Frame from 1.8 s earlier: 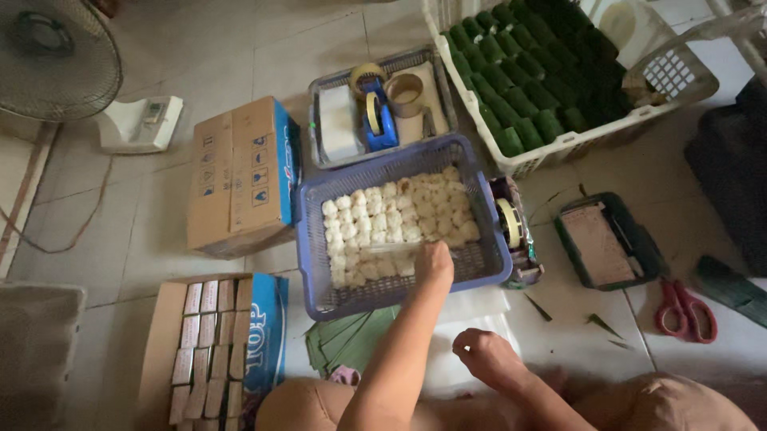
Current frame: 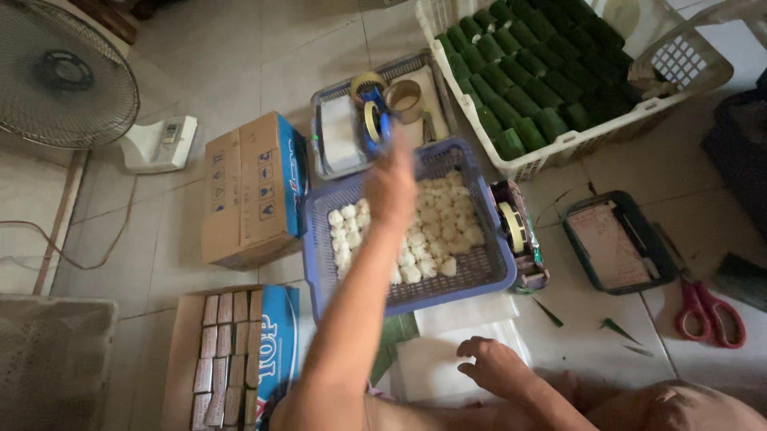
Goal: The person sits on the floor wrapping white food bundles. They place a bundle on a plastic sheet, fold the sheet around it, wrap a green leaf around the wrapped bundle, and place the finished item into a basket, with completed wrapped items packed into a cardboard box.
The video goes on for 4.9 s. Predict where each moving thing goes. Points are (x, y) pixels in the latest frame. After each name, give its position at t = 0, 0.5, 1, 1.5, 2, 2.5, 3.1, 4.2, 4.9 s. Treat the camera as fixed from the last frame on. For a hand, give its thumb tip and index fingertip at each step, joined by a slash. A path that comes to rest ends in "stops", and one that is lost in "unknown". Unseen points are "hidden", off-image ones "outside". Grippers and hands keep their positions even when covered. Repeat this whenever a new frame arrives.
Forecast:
clear plastic sheet: hidden hidden (425, 245) (442, 239) (406, 283) (367, 287) (434, 297) (472, 310) (366, 319)
white rice bundle: (475, 236) (450, 243) (433, 247) (404, 244) (353, 320) (339, 327) hidden (469, 318) (341, 347)
green banana leaf piece: (393, 335) (393, 335) (393, 335) (393, 335) (393, 335) (393, 335) (393, 335) (362, 314) (338, 349)
left hand: (396, 157)/(396, 158) (440, 233)/(440, 239) (435, 230)/(437, 231) (415, 253)/(418, 241) (344, 301)/(374, 265) (381, 303)/(369, 283) (424, 283)/(428, 278) (326, 312)/(322, 313) (318, 297)/(373, 270)
right hand: (462, 370)/(460, 358) (437, 328)/(434, 314) (441, 295)/(438, 277) (428, 272)/(434, 240) (401, 319)/(392, 298) (391, 319)/(393, 282) (432, 324)/(437, 286) (479, 308)/(475, 294) (370, 325)/(376, 296)

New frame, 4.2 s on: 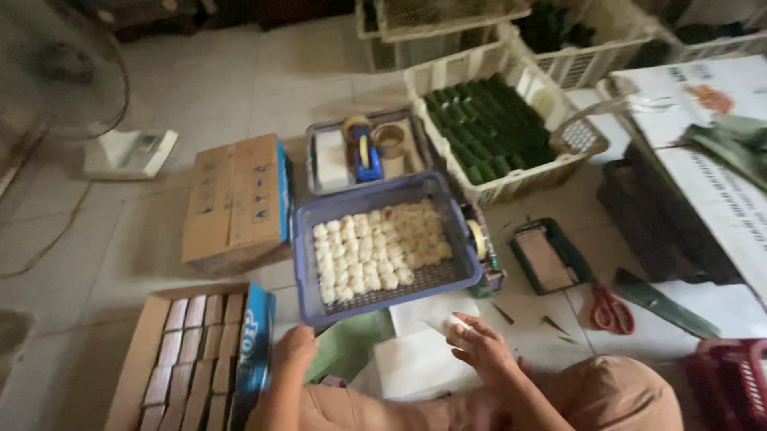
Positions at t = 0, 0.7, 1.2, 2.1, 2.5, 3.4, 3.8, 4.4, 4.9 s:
clear plastic sheet: (455, 330) (393, 316) hidden hidden hidden hidden hidden hidden hidden
white rice bundle: (457, 334) (395, 315) hidden hidden hidden hidden hidden hidden hidden
green banana leaf piece: (350, 341) (365, 351) (411, 300) (428, 324) (433, 330) (440, 324) (438, 317) (428, 321) (413, 327)
left hand: (317, 337)/(311, 339) (353, 297)/(397, 278) (414, 293)/(390, 272) (426, 319)/(407, 306) (342, 356)/(342, 355) (393, 317)/(381, 329) (377, 325)/(370, 326) (401, 327)/(402, 315) (419, 324)/(411, 311)
right hand: (463, 327)/(457, 317) (399, 319)/(401, 297) (415, 310)/(415, 295) (434, 328)/(438, 319) (443, 331)/(443, 311) (444, 319)/(448, 307) (433, 314)/(440, 299) (437, 323)/(441, 313) (433, 323)/(431, 321)

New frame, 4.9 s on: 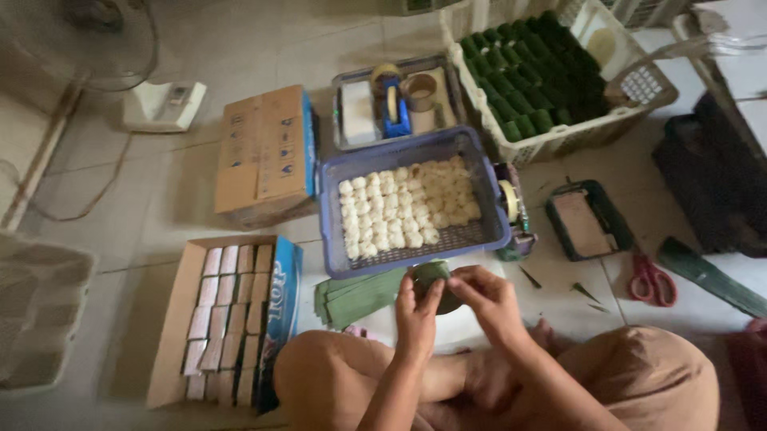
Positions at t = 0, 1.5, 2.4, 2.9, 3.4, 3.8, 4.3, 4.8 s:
green banana leaf piece: (435, 285) (446, 298) (426, 286) (421, 286) (418, 285) (432, 277) (459, 295) (452, 285)
clear plastic wrapper: (435, 285) (446, 298) (426, 286) (421, 286) (418, 285) (432, 277) (459, 295) (452, 285)
pink printed paper label: (584, 223) (604, 242) (464, 294) (417, 275) (413, 274) (428, 256) hidden hidden
small dark green tray: (587, 220) (603, 266) stops
left hand: (442, 282)/(434, 269) (454, 289)/(444, 274) (436, 282)/(426, 262) (430, 287)/(418, 260) (433, 280)/(422, 265) (430, 279)/(425, 258) (450, 281)/(446, 280) (439, 274)/(435, 276)
right hand: (457, 282)/(454, 280) (582, 256)/(580, 247) (483, 296)/(478, 289) (447, 286)/(446, 279) (441, 285)/(437, 266) (442, 292)/(438, 263) (531, 237)/(537, 232) (528, 248)/(528, 247)

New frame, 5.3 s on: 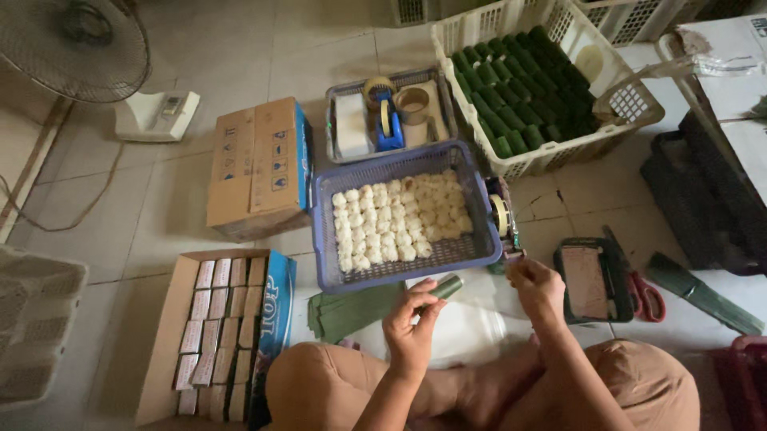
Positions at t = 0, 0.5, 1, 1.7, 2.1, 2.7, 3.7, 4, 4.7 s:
green banana leaf piece: (442, 290) (431, 301) (384, 313) (170, 402) (167, 399) hidden hidden hidden hidden
clear plastic wrapper: (442, 290) (431, 301) (384, 313) hidden hidden hidden hidden hidden hidden
clear plastic sheet: hidden hidden hidden (397, 331) (397, 331) (397, 331) (397, 331) (449, 335) (471, 347)
left hand: (441, 302)/(432, 299) (431, 311)/(421, 304) (377, 329)/(359, 307) (213, 397)/(197, 390) (196, 393)/(187, 387) (223, 391)/(228, 378) (386, 323)/(383, 324) (462, 355)/(453, 326) (429, 324)/(434, 323)
right hand: (510, 273)/(509, 270) (444, 304)/(450, 286) (404, 312)/(395, 277) (399, 305)/(394, 279) (400, 327)/(397, 307) (398, 346)/(393, 323) (503, 318)/(509, 316) (506, 313)/(533, 291) (466, 348)/(443, 328)

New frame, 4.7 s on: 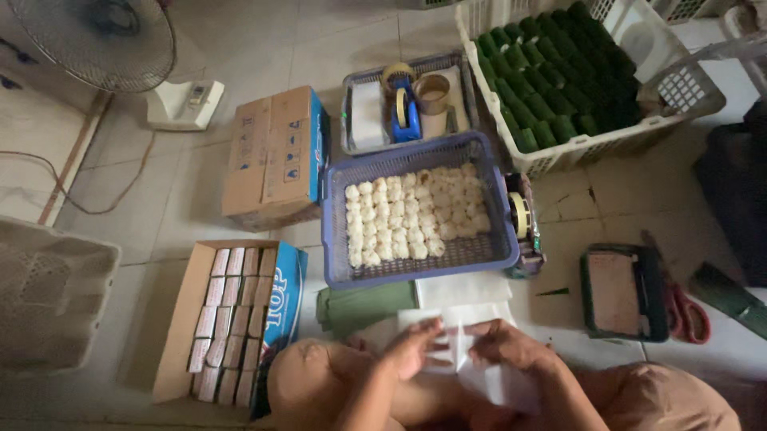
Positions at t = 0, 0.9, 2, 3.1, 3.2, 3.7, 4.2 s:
clear plastic sheet: (473, 359) (441, 221) (468, 266) (378, 318) (389, 315) (434, 333) (448, 320)
white rice bundle: (436, 247) hidden (465, 281) (403, 309) (408, 307) (440, 315) (463, 320)
left hand: (437, 327)/(444, 325) (438, 237)/(436, 246) (450, 280)/(449, 272) (409, 312)/(406, 290) (418, 317)/(418, 293) (441, 307)/(441, 308) (353, 315)/(339, 294)
right hand: (474, 356)/(452, 332) (472, 321)/(467, 303) (468, 298)/(478, 270) (416, 332)/(427, 295) (415, 335)/(425, 299) (449, 336)/(456, 304) (461, 324)/(461, 311)

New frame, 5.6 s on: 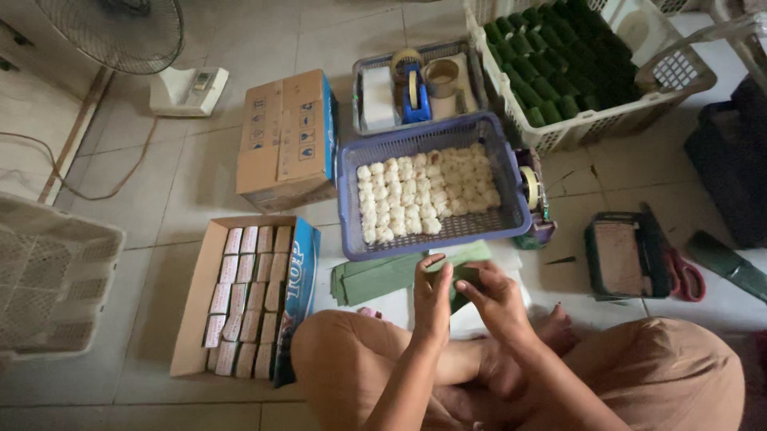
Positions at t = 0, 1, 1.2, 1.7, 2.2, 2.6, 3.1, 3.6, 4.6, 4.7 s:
green banana leaf piece: (458, 271) (464, 289) (475, 269) (472, 251) (468, 257) (456, 271) (465, 272) (461, 284) (449, 281) (444, 285)
clear plastic wrapper: hidden (470, 255) (470, 255) (451, 260) (430, 263) (428, 279) (462, 274) (455, 288) (446, 285) (442, 288)
pink printed paper label: hidden hidden hidden hidden hidden (619, 254) (619, 254) (619, 254) (616, 236) (615, 236)
left hand: (450, 270)/(441, 257) (454, 291)/(447, 287) (443, 264)/(438, 270) (435, 261)/(432, 263) (400, 281)/(400, 280) (406, 278)/(410, 278) (463, 274)/(456, 262) (453, 288)/(446, 276) (451, 286)/(438, 265) (447, 288)/(434, 265)
right hand: (459, 286)/(462, 271) (467, 301)/(472, 288) (477, 282)/(483, 265) (471, 266)/(480, 254) (465, 259)/(473, 250) (469, 273)/(468, 263) (478, 274)/(475, 267) (542, 254)/(542, 252) (618, 254)/(629, 260) (621, 258)/(632, 260)

